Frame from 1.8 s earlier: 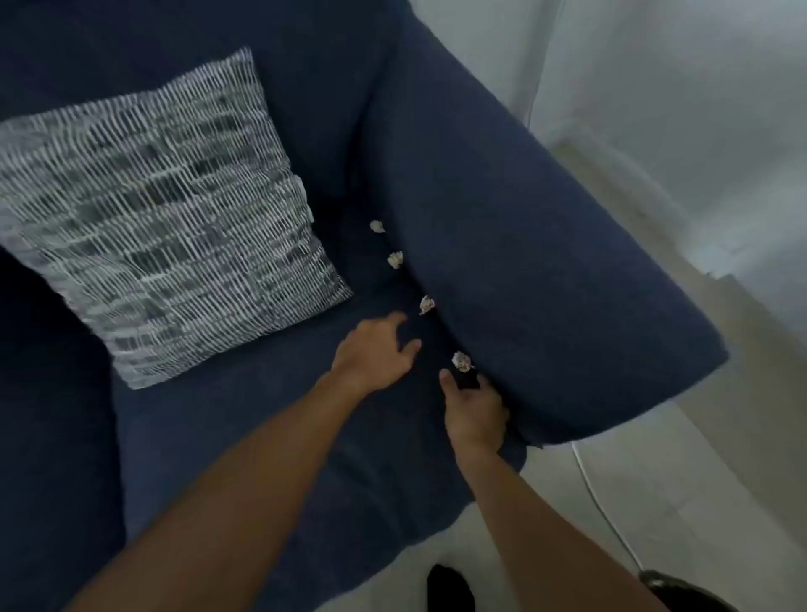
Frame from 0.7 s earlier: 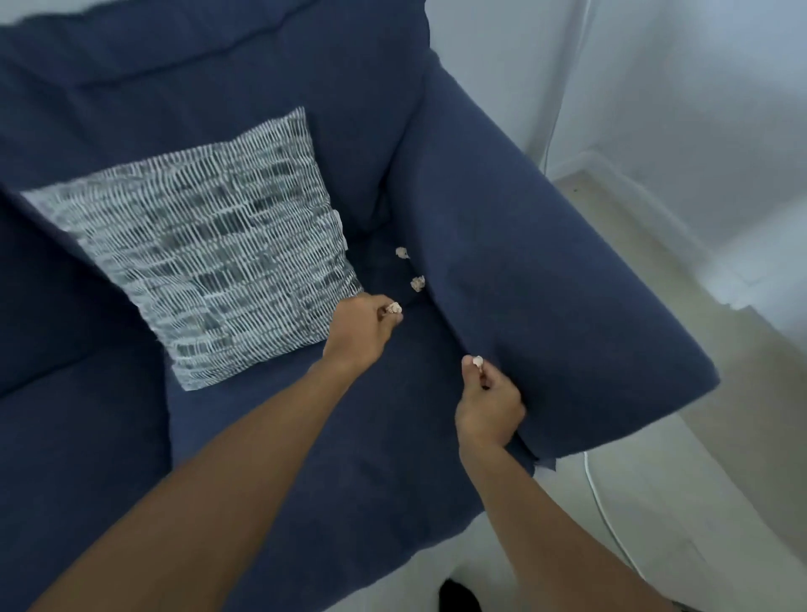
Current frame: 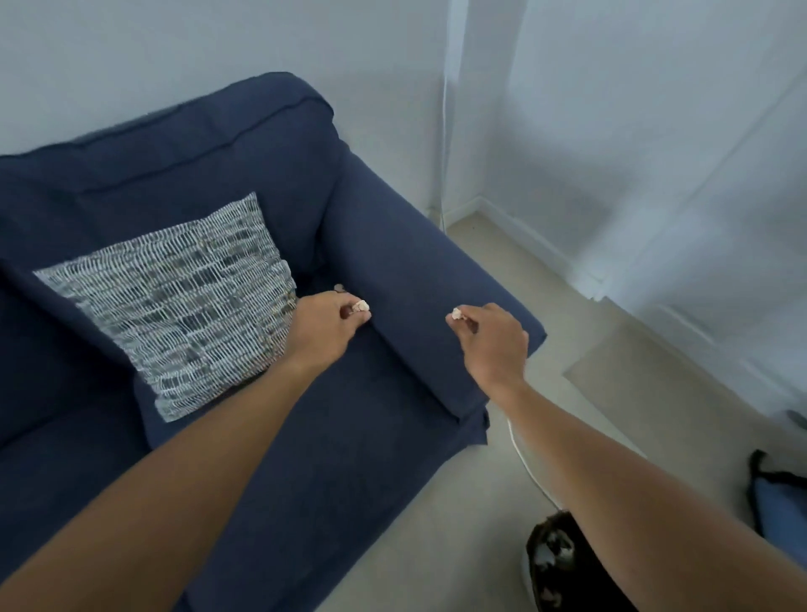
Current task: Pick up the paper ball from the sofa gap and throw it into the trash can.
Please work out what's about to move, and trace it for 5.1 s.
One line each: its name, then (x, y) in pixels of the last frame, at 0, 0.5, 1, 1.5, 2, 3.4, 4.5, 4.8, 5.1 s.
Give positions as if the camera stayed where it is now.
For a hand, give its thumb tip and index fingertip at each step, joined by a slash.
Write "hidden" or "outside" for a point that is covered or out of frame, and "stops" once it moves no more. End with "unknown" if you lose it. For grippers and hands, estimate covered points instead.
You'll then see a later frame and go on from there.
crumpled paper ball: (455, 313) (601, 415) (682, 588) outside hidden hidden hidden hidden hidden
crumpled paper ball: (361, 305) (506, 384) (600, 518) (646, 565) outside hidden hidden hidden hidden
left hand: (366, 311)/(364, 309) (503, 389)/(500, 389) (601, 524)/(591, 523) (648, 570)/(638, 563) outside/(646, 506) (242, 393)/(200, 341) (318, 312)/(310, 296) (336, 292)/(337, 285) (338, 288)/(336, 297)
right hand: (454, 312)/(451, 317) (598, 418)/(595, 417) (679, 584)/(672, 596) outside outside/(764, 596) (332, 349)/(354, 300) (340, 309)/(360, 315) (346, 303)/(362, 314) (357, 305)/(356, 313)

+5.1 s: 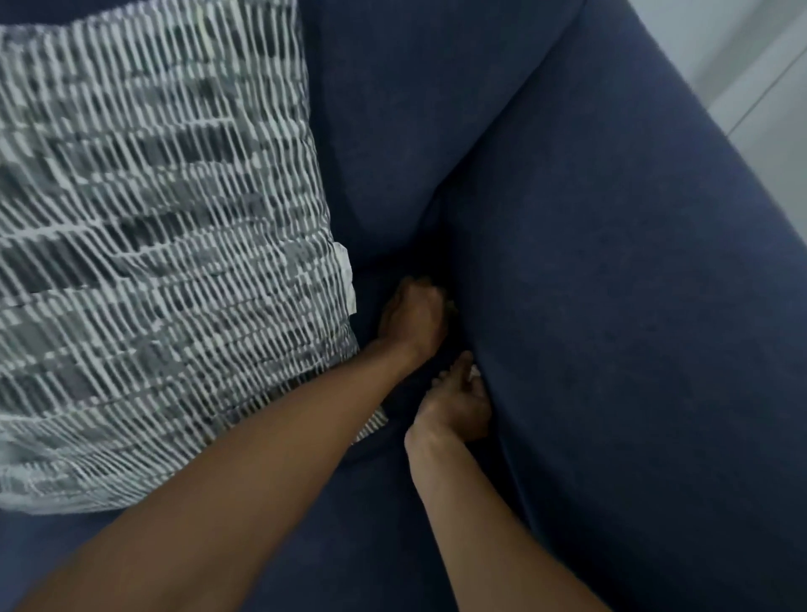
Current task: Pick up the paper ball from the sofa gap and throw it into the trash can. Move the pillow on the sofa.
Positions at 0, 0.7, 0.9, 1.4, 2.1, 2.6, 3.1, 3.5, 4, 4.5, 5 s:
crumpled paper ball: (474, 372) (485, 401) outside hidden hidden hidden outside hidden hidden hidden hidden
crumpled paper ball: (449, 304) (406, 328) (247, 433) hidden hidden hidden outside hidden hidden hidden hidden
left hand: (444, 304)/(433, 320) (411, 335)/(397, 371) (238, 493)/(201, 569) unknown
right hand: (468, 351)/(458, 358) (463, 381)/(441, 390) outside unknown

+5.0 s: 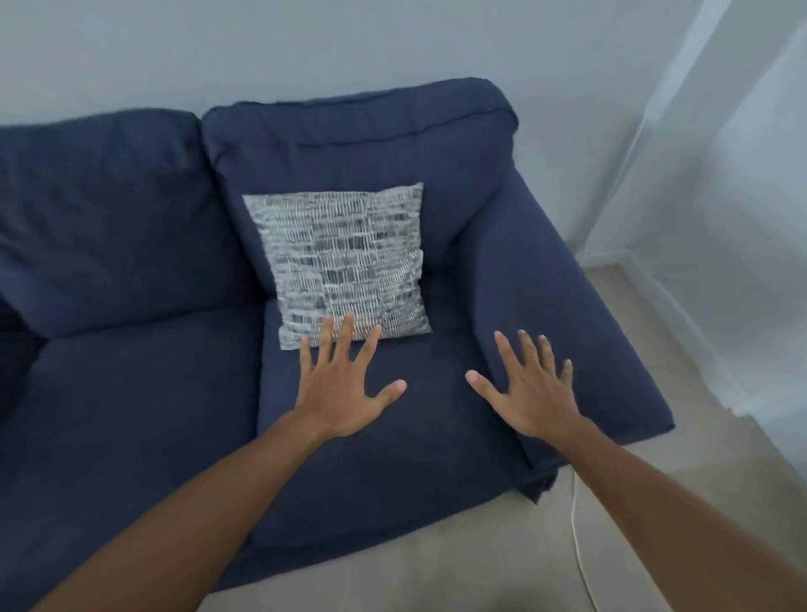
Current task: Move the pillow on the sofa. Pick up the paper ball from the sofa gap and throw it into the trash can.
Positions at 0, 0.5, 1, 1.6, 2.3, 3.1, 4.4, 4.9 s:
black and white patterned pillow: (343, 262) (343, 262) (343, 262) (352, 268) (371, 431) (370, 422) stops
left hand: (402, 381)/(375, 323) (294, 329)/(261, 288) (313, 265)/(274, 257) (301, 255)/(271, 257) (309, 395)/(276, 399) (312, 375)/(289, 356) (318, 288)/(307, 295) (307, 289)/(308, 292)
right hand: (474, 373)/(502, 331) (381, 300)/(414, 269) (381, 261)/(416, 247) (387, 251)/(407, 248) (402, 383)/(428, 384) (397, 352)/(427, 329) (375, 285)/(386, 284) (388, 279)/(389, 283)

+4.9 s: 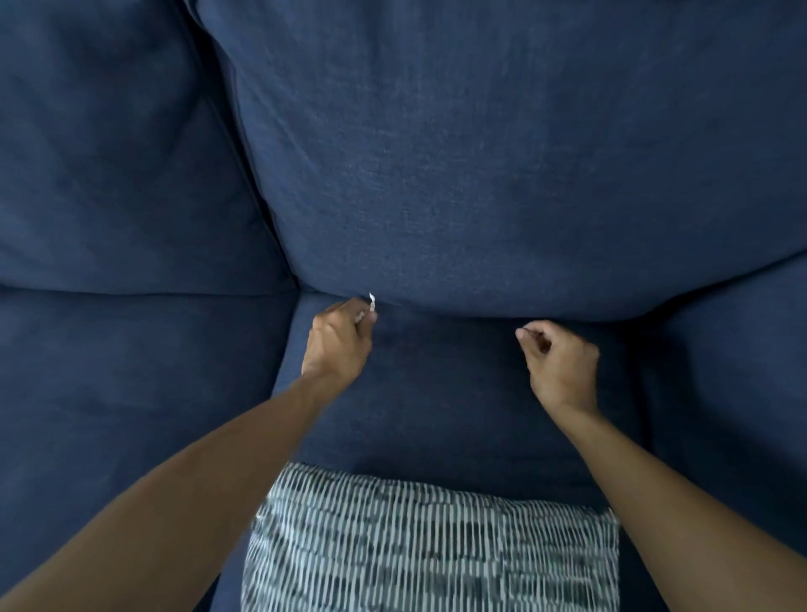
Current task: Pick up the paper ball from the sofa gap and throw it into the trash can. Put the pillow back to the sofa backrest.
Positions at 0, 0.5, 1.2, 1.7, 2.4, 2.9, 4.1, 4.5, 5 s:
crumpled paper ball with a tail: (368, 309) (338, 289) outside hidden hidden hidden hidden hidden hidden
crumpled paper ball: (530, 333) (675, 368) hidden hidden hidden hidden hidden hidden hidden
left hand: (365, 313)/(366, 318) (335, 303)/(331, 322) outside unknown
right hand: (522, 333)/(522, 340) (660, 369)/(652, 381) unknown

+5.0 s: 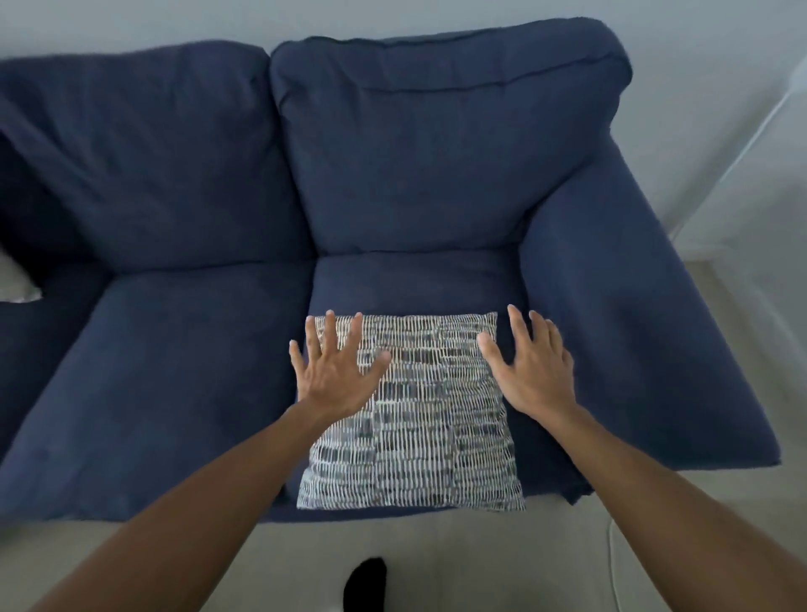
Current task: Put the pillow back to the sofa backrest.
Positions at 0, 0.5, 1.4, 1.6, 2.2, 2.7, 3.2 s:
black and white patterned pillow: (410, 406) (410, 406) (414, 391) (413, 339) (420, 192) (420, 207) (420, 215)
left hand: (388, 351)/(357, 314) (369, 376)/(336, 349) (352, 342)/(321, 331) (344, 293)/(314, 279) (364, 181)/(329, 159) (373, 209)/(342, 190) (374, 214)/(338, 193)
right hand: (484, 335)/(515, 306) (461, 366)/(493, 344) (450, 345)/(489, 329) (452, 297)/(493, 278) (464, 179)/(499, 157) (459, 207)/(490, 188) (458, 214)/(489, 189)

